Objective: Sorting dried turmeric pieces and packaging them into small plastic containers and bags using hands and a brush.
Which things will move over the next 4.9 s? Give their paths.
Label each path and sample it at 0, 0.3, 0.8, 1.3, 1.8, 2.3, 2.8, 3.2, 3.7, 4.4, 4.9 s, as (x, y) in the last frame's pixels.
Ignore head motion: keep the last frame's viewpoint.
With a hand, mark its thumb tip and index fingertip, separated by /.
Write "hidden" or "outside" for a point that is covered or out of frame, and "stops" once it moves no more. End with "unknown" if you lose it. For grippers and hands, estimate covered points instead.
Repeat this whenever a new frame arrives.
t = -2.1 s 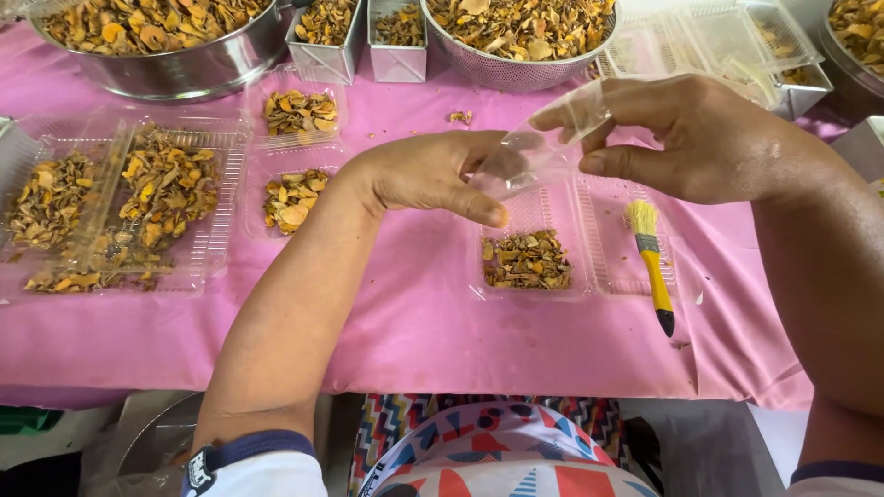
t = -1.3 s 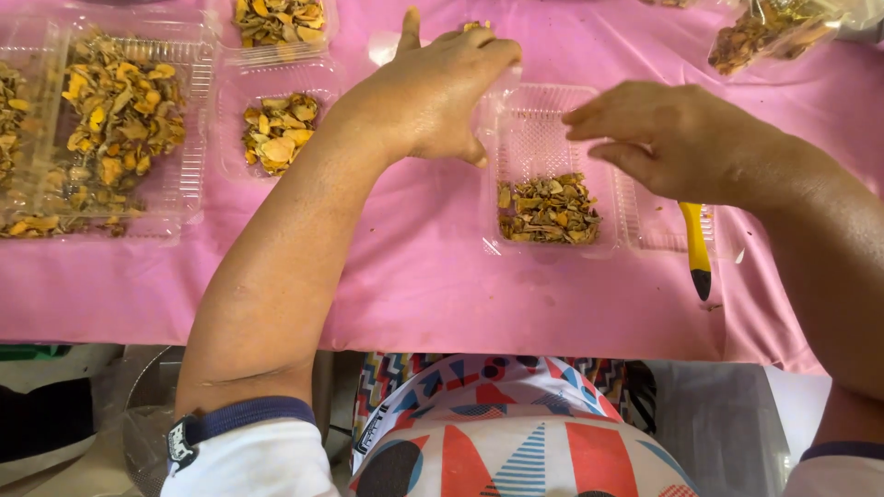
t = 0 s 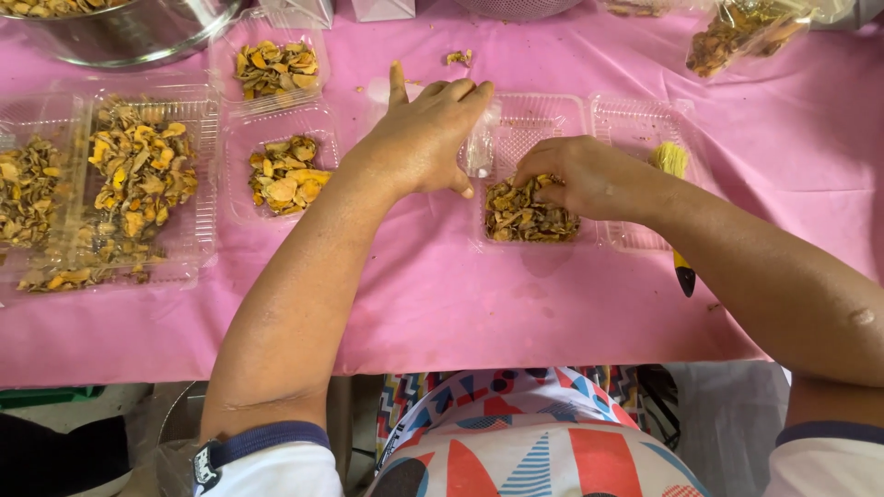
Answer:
small clear plastic bag: (479, 138) (484, 139) (509, 132) (517, 119) (519, 97) (469, 106) (474, 137) (481, 135) (507, 121) (514, 88) (502, 65)
bunch of small dried turmeric pieces: (533, 196) (543, 146) (541, 124) (528, 117) (522, 168) (518, 205) (529, 199) (547, 140) (529, 117) (521, 87) (519, 149)
left hand: (469, 202)/(487, 88) (481, 202)/(492, 89) (514, 193)/(515, 89) (536, 180)/(523, 76) (556, 143)/(518, 38) (474, 154)/(475, 46) (466, 194)/(482, 86) (484, 195)/(490, 95) (519, 177)/(510, 75) (546, 152)/(504, 20) (533, 106)/(509, 6)
right hand: (541, 195)/(521, 186) (542, 154)/(524, 143) (535, 132)/(524, 114) (540, 108)/(530, 94) (570, 60)/(548, 51) (531, 204)/(504, 187) (545, 206)/(512, 174) (544, 143)/(530, 138) (529, 107)/(524, 92) (525, 72)/(511, 59) (585, 25)/(546, 13)

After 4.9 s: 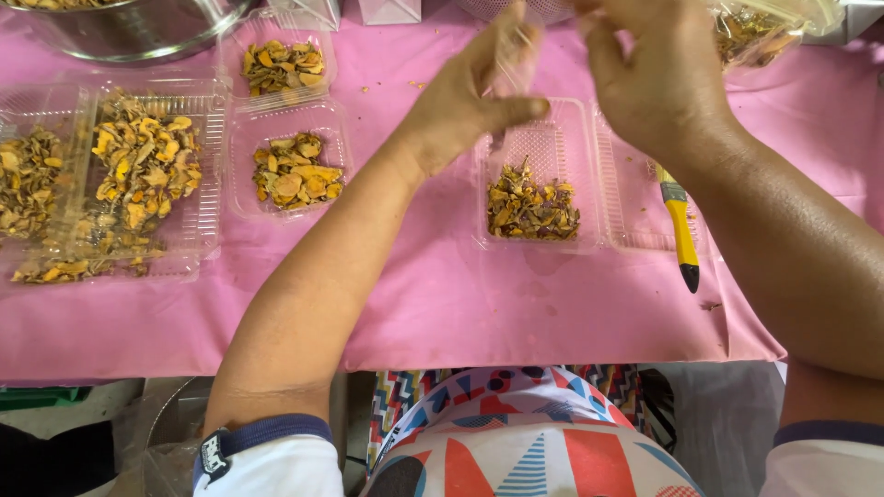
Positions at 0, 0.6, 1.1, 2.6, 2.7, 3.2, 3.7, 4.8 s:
small clear plastic bag: (511, 66) (479, 93) (482, 123) (523, 112) (523, 113) (477, 92) (471, 97) (520, 104)
bunch of small dried turmeric pieces: (525, 150) (521, 203) (530, 185) (531, 112) (527, 116) (477, 99) hidden (516, 112)
left hand: (543, 106)/(519, 10) (488, 152)/(492, 40) (481, 178)/(489, 82) (536, 177)/(532, 63) (538, 174)/(529, 60) (471, 53)/(487, 20) (482, 160)/(477, 29) (546, 157)/(525, 51)
right hand: (593, 29)/(556, 17) (521, 205)/(504, 193) (532, 188)/(519, 185) (542, 94)/(548, 81) (555, 83)/(558, 69) (529, 206)/(495, 168) (523, 215)/(495, 196) (568, 68)/(551, 63)

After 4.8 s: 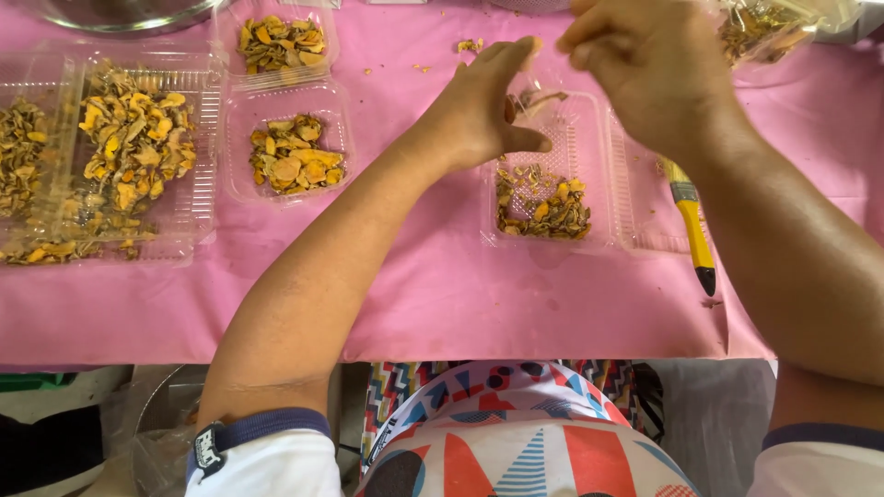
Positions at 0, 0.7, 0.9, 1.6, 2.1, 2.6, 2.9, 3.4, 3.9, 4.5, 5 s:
small clear plastic bag: (526, 94) (505, 94) (510, 106) (525, 72) (538, 120) (520, 106) (522, 127) (524, 124) (521, 112) (507, 74) (500, 73)
bunch of small dried turmeric pieces: (522, 102) (497, 105) (502, 100) (523, 78) (513, 112) (503, 147) (496, 171) (503, 178) (496, 137) (489, 90) (478, 83)
left hand: (551, 149)/(533, 39) (505, 149)/(522, 56) (512, 172)/(521, 66) (566, 139)/(555, 15) (566, 183)/(566, 17) (560, 136)/outside (567, 162)/(568, 19) (576, 158)/(581, 67) (554, 171)/(555, 122) (534, 153)/(535, 13) (514, 151)/(498, 36)
right hand: (579, 57)/(562, 52) (555, 204)/(537, 201) (563, 143)/(552, 136) (611, 46)/(566, 35) (565, 161)/(531, 157) (593, 118)/(549, 109) (574, 143)/(567, 169) (566, 133)/(586, 169) (535, 127)/(514, 140) (591, 88)/(583, 74) (569, 219)/(530, 213)

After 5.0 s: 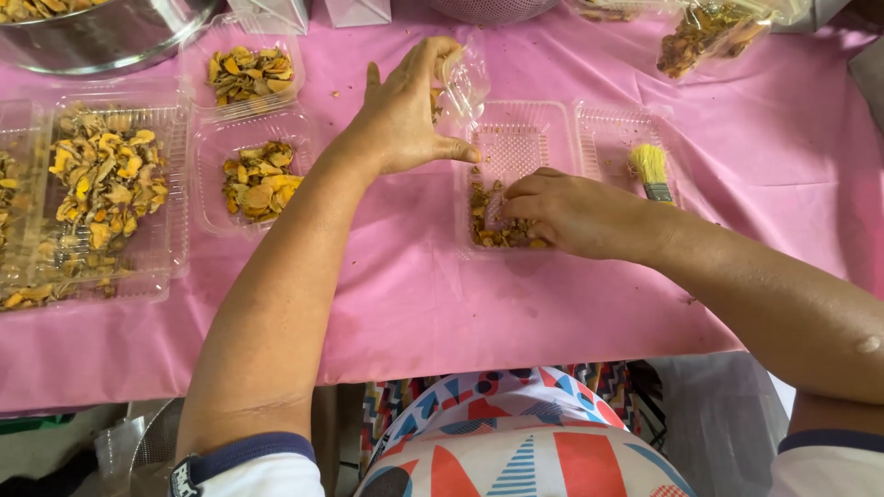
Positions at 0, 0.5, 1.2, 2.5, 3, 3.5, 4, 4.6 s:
small clear plastic bag: (460, 88) (461, 100) (477, 96) (428, 73) (440, 71) (462, 92) (464, 93) (470, 96)
bunch of small dried turmeric pieces: (439, 99) (455, 102) (475, 104) (437, 106) (433, 75) (449, 97) (453, 101) (465, 106)
left hand: (481, 163)/(454, 53) (481, 181)/(467, 60) (505, 172)/(474, 56) (417, 62)/outside (482, 122)/outside (498, 167)/(465, 42) (497, 171)/(475, 52) (504, 173)/(480, 61)
right hand: (543, 225)/(504, 221) (540, 129)/(530, 116) (514, 88)/(488, 67) (705, 135)/(717, 81) (547, 226)/(518, 217) (493, 232)/(467, 207) (495, 221)/(471, 227) (494, 103)/(481, 82)

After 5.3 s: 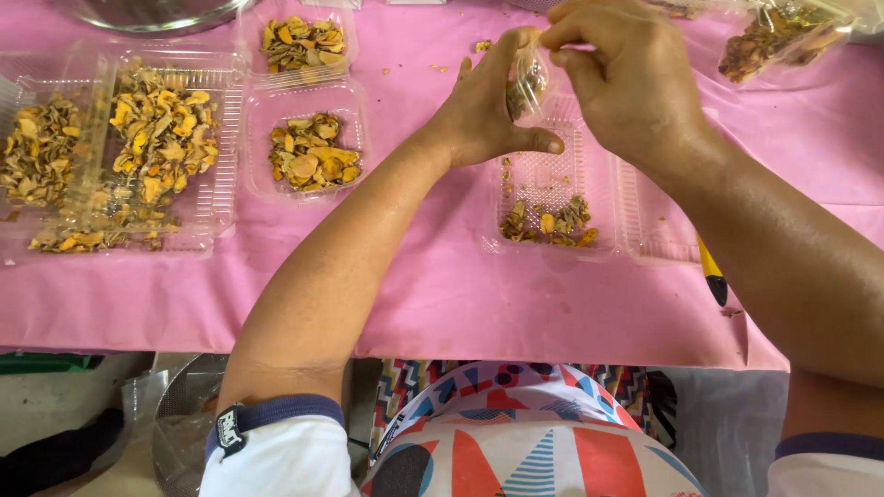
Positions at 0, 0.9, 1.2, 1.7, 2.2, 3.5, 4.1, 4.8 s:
small clear plastic bag: (528, 80) (497, 41) (510, 62) (521, 75) (523, 84) (517, 76) (519, 80) (528, 88)
bunch of small dried turmeric pieces: (524, 91) (491, 49) (502, 68) (512, 82) (517, 92) (510, 82) (513, 89) (523, 96)
left hand: (568, 151)/(539, 41) (541, 84)/(510, 16) (555, 119)/outside (556, 138)/(531, 24) (561, 148)/(538, 36) (555, 144)/(533, 24) (554, 150)/(537, 27) (564, 158)/(551, 38)
right hand: (570, 50)/(547, 44) (545, 233)/(501, 227) (536, 235)/(520, 237) (574, 41)/(586, 17) (573, 65)/(546, 48) (599, 228)/(566, 239) (588, 243)/(578, 242) (549, 74)/(556, 57)

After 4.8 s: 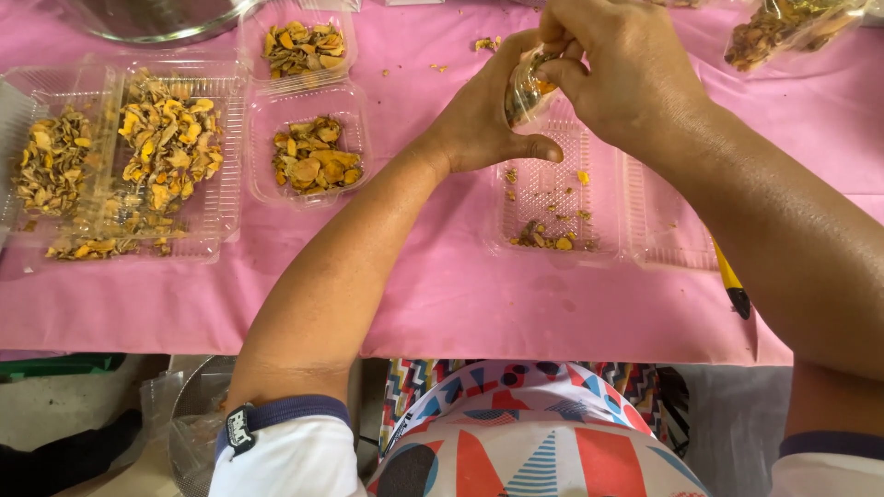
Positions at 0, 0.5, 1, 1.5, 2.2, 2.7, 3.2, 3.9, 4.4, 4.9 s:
left hand: (566, 155)/(551, 34) (568, 153)/(550, 39) (559, 147)/(540, 41) (554, 142)/(537, 32) (553, 139)/(525, 65) (554, 146)/(538, 23) (566, 163)/(547, 42) (562, 156)/(539, 40) (556, 159)/(536, 28) (558, 146)/(528, 70)
right hand: (549, 71)/(555, 53) (578, 137)/(530, 117) (572, 100)/(529, 90) (613, 212)/(566, 211) (551, 240)/(526, 236) (547, 236)/(537, 240) (561, 68)/(545, 74) (597, 31)/(600, 33) (620, 233)/(576, 244) (633, 250)/(584, 242)

